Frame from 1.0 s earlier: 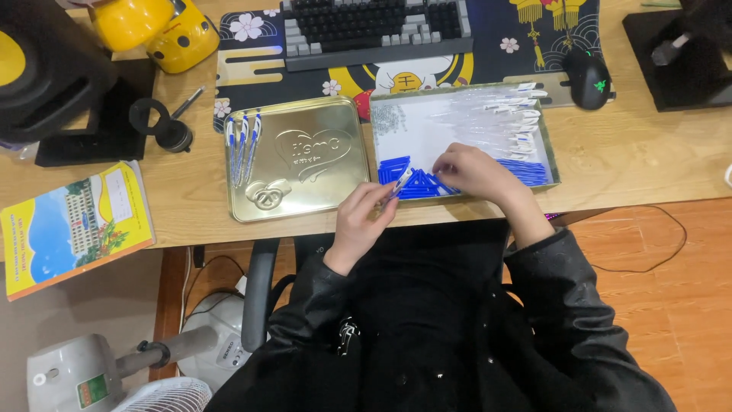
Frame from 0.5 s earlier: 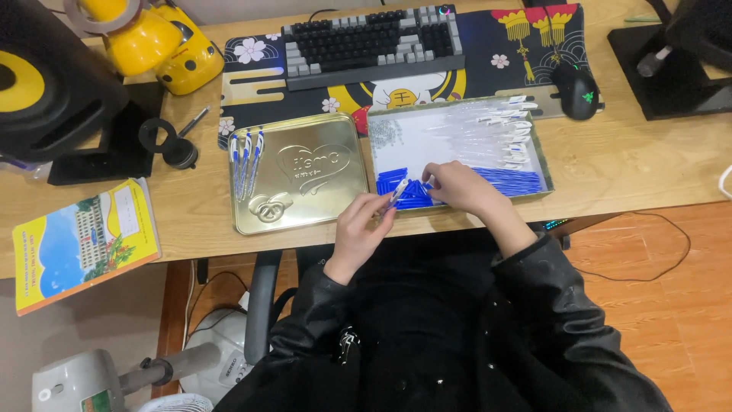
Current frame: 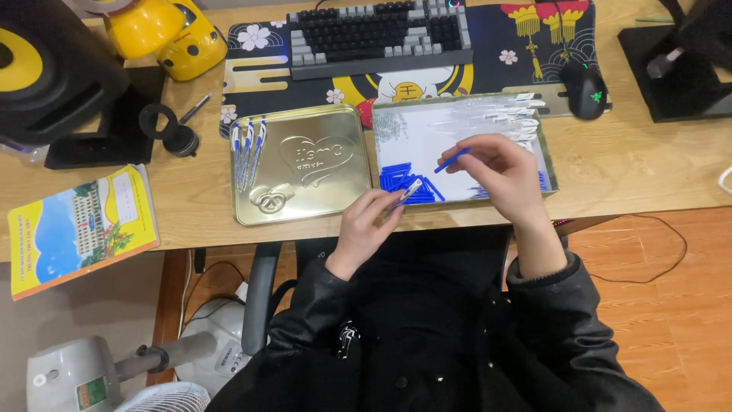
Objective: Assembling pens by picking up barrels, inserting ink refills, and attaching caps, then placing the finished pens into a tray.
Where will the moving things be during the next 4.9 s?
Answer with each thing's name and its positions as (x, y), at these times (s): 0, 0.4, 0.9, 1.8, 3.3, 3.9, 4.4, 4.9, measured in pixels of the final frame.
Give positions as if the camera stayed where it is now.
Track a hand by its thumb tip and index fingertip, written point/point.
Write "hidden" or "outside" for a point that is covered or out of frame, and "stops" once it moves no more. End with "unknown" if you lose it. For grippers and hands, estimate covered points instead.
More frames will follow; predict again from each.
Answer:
clear pen barrel with white and blue clip: (399, 200) (401, 200) (403, 200) (408, 203) (378, 205) (388, 207) (354, 191) (265, 149)
small blue pen cap piece: (452, 160) (434, 171) (428, 177) hidden hidden hidden hidden hidden
left hand: (402, 206)/(405, 192) (401, 207)/(405, 194) (400, 207)/(404, 193) (401, 213)/(396, 183) (397, 207)/(396, 194) (407, 211)/(407, 197) (368, 190)/(366, 178) (262, 162)/(273, 137)
right hand: (455, 160)/(452, 145) (433, 172)/(433, 159) (430, 179)/(424, 167) (432, 201)/(429, 192) (455, 221)/(448, 189) (443, 231)/(436, 198) (495, 204)/(495, 168) (532, 198)/(526, 179)

